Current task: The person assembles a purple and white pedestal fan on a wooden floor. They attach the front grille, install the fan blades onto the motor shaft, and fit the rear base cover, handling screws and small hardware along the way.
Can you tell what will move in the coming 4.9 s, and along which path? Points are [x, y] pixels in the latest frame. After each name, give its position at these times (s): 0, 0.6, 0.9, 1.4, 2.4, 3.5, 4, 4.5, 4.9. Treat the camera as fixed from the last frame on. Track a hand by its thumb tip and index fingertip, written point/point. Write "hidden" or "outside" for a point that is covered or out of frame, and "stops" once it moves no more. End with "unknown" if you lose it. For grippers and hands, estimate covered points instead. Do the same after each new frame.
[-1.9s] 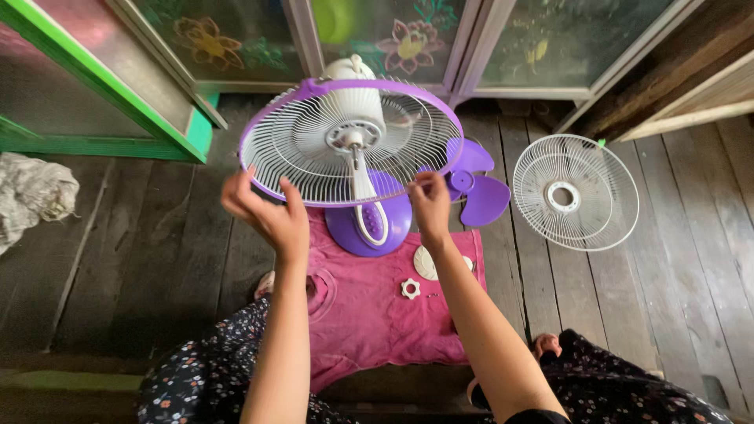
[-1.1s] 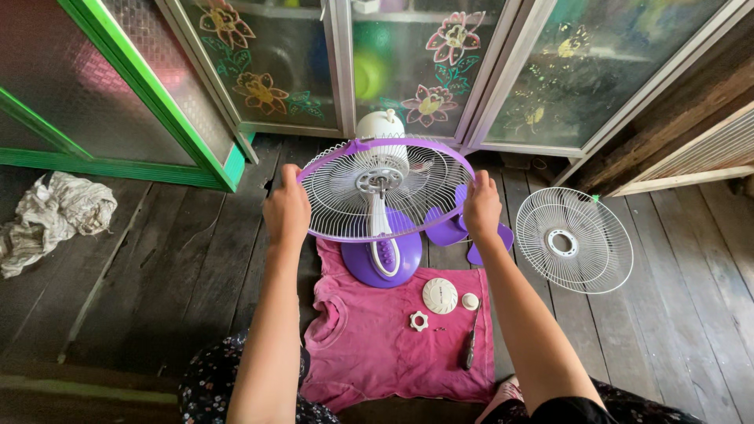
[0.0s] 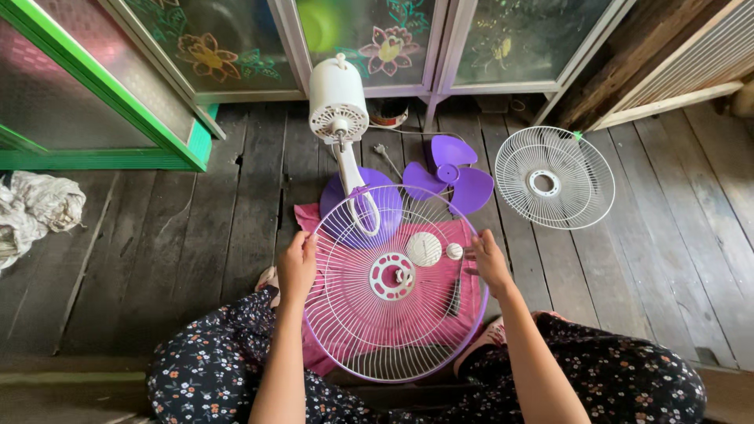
white wire rear fan grille: [392, 277] [390, 284] [393, 285] [397, 292] [404, 269] [532, 238] [587, 284] [592, 304] [600, 306]
thin purple grille ring: [395, 284] [395, 289] [396, 289] [398, 297] [406, 271] [518, 218] [585, 254] [593, 265] [595, 261]
left hand: [314, 235]/[312, 236] [310, 251]/[308, 250] [311, 254]/[305, 257] [326, 238]/[322, 239] [328, 223]/[323, 223] [422, 227]/[419, 219] [497, 210]/[500, 203] [510, 211]/[514, 203] [516, 212]/[521, 205]
right hand: [473, 239]/[471, 239] [466, 271]/[462, 259] [471, 270]/[467, 254] [474, 268]/[467, 250] [483, 254]/[479, 235] [544, 290]/[563, 297] [567, 332]/[577, 351] [563, 346]/[565, 368] [567, 348]/[570, 364]

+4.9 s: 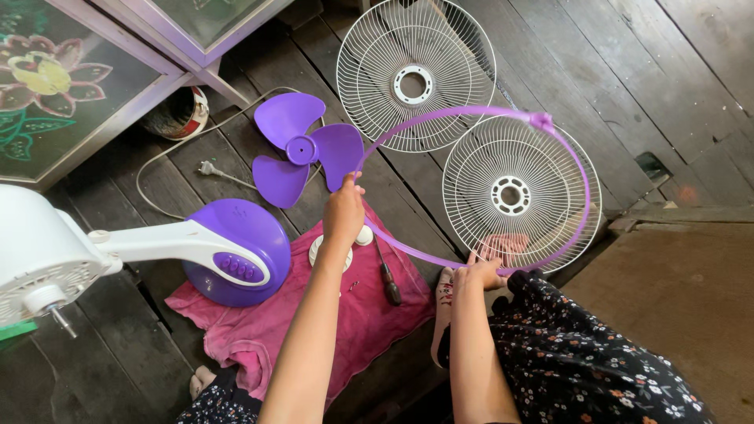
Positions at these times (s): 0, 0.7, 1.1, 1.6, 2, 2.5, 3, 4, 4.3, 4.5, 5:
white wire rear fan grille: [511, 196] [485, 204] stops
thin purple grille ring: [471, 191] [357, 210] [254, 213] [205, 217] [180, 212] [228, 263] stops
white fan motor and stand: [127, 245] [127, 245] [127, 245] [127, 245] [127, 245] [125, 276] outside [150, 379] [158, 378] [164, 376] [170, 372]
round purple fan base: [237, 252] [237, 252] [237, 252] [237, 252] [237, 252] [226, 275] [219, 289] [327, 327] [326, 331] [333, 332] [337, 323]
white star-shaped locking nut: hidden hidden hidden hidden hidden hidden hidden [297, 335] [243, 391] [239, 395] [229, 404]
left hand: [356, 187]/[357, 170] [292, 223]/[288, 209] [235, 247]/[231, 238] [244, 266]/[234, 259] [163, 273]/[127, 294] [120, 264]/[113, 264] outside [124, 388]/[133, 369] [133, 390]/[141, 367] [140, 388]/[148, 365] [145, 379]/[154, 359]
right hand: [500, 260]/[510, 270] [445, 241]/[448, 243] [389, 213]/[391, 201] [355, 191]/[359, 173] [366, 186]/[371, 168] [379, 222]/[377, 214] [295, 256]/[294, 247] [239, 389]/[257, 354] [239, 413]/[253, 379] [240, 418]/[242, 381] [261, 409]/[235, 415]

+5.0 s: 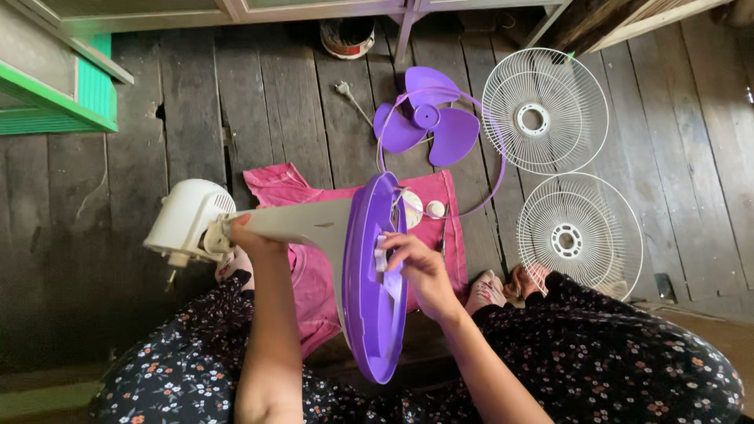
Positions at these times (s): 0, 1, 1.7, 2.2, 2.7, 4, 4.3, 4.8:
white fan motor and stand: [257, 226] [262, 230] [232, 203] [234, 204] [231, 207] [261, 230] stops
round purple fan base: [375, 278] [375, 281] [303, 286] [310, 289] [316, 283] [348, 292] [352, 296] [343, 295]
white star-shaped locking nut: [382, 253] [385, 256] [340, 256] [332, 259] [333, 252] [362, 265] [362, 274] [438, 245]
left hand: [245, 217]/[256, 207] [246, 223]/[259, 212] [242, 224]/[256, 215] [240, 227]/[253, 217] [242, 228]/[256, 218] [251, 226]/[265, 215] [249, 225]/[263, 222] [238, 226]/[255, 215]
right hand: [398, 271]/[388, 262] [394, 248]/[394, 240] [357, 280]/[330, 266] [341, 272]/[341, 241] [361, 288]/[337, 259] [373, 268]/[370, 241] [360, 290]/[348, 264] [444, 228]/[441, 229]

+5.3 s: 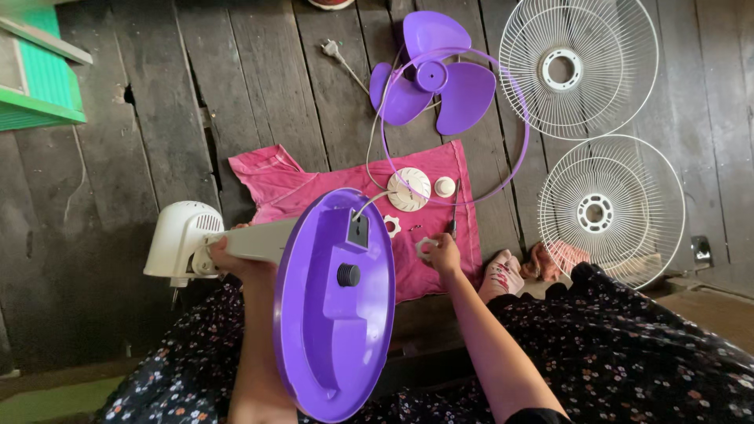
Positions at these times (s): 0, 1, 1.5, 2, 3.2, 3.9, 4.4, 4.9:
white fan motor and stand: [245, 244] [210, 232] [184, 240] [167, 241] [179, 249] [201, 232] [192, 216] [208, 215]
round purple fan base: [336, 304] [375, 271] [385, 296] [380, 308] [406, 307] [380, 267] [355, 292] [353, 297]
left hand: [223, 241]/[241, 228] [185, 229]/[195, 215] [171, 235]/[159, 218] [150, 245]/[109, 231] [169, 245]/[157, 219] [134, 237]/[165, 205] [213, 218]/[246, 203] [252, 250]/[278, 237]
right hand: [427, 245]/[431, 237] [415, 269]/[405, 257] [401, 306]/[409, 269] [393, 323]/[401, 287] [426, 310]/[432, 290] outside outside/[376, 415] [374, 386]/[405, 318]

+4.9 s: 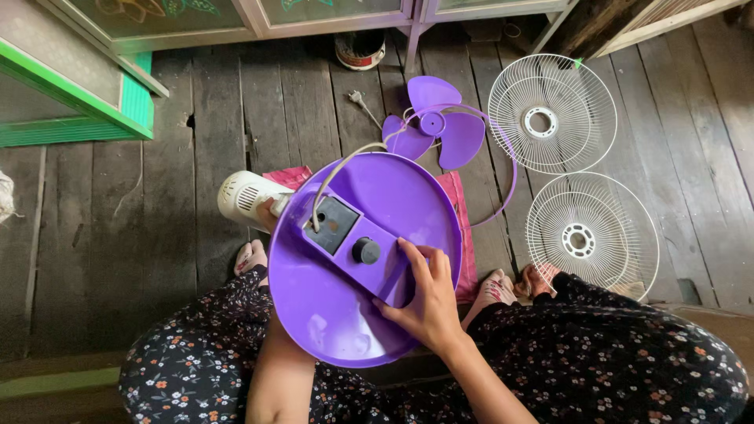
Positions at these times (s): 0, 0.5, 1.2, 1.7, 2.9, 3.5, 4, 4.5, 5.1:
white fan motor and stand: [256, 199] [262, 214] [256, 217] [258, 217] [263, 222] [232, 178] [204, 184] [262, 210] [297, 190]
round purple fan base: [364, 259] [358, 266] [352, 264] [356, 268] [380, 264] [461, 225] [484, 208] [558, 172] [554, 163]
left hand: [285, 230]/[305, 227] [294, 240]/[312, 238] [291, 242]/[309, 239] [293, 243]/[310, 240] [304, 221]/[317, 219] [210, 149]/[220, 150] [164, 155]/[191, 150] [242, 183]/[253, 183] [290, 178]/[271, 188]
right hand: [378, 306]/[404, 239] [375, 313]/[393, 268] [365, 316]/[378, 268] [365, 318]/[380, 278] [394, 322]/[411, 271] [470, 256]/[455, 218] [485, 219]/[473, 198] [545, 182]/[534, 167] [546, 181]/[537, 172]

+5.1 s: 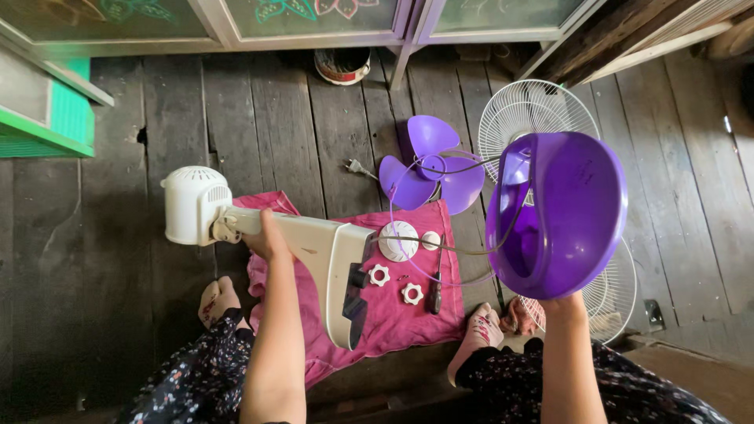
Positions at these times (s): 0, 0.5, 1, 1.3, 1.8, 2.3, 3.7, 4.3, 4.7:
white fan motor and stand: [277, 232] [261, 236] stops
round purple fan base: [556, 214] [541, 203] [510, 216] [460, 220] [444, 218] [470, 187] [500, 183] [495, 209] [430, 214]
grey power cord with plug: [459, 249] [459, 249] [459, 249] [459, 249] [392, 204] [386, 201] [396, 203] [137, 233] [123, 159]
left hand: [267, 210]/[244, 218] [261, 222]/[236, 237] [278, 214]/[257, 203] [416, 209]/[404, 193] [387, 200]/[387, 197] [362, 207]/[373, 210] [418, 135]/[404, 136] [115, 165]/[165, 176] [39, 10]/[77, 7]
right hand: [548, 235]/[536, 220] [533, 229]/[523, 219] [514, 246]/[502, 236] [478, 266]/[466, 255] [476, 254]/[462, 228] [488, 224]/[474, 211] [516, 231]/[501, 213] [490, 220]/[476, 209] [439, 227]/[425, 220]

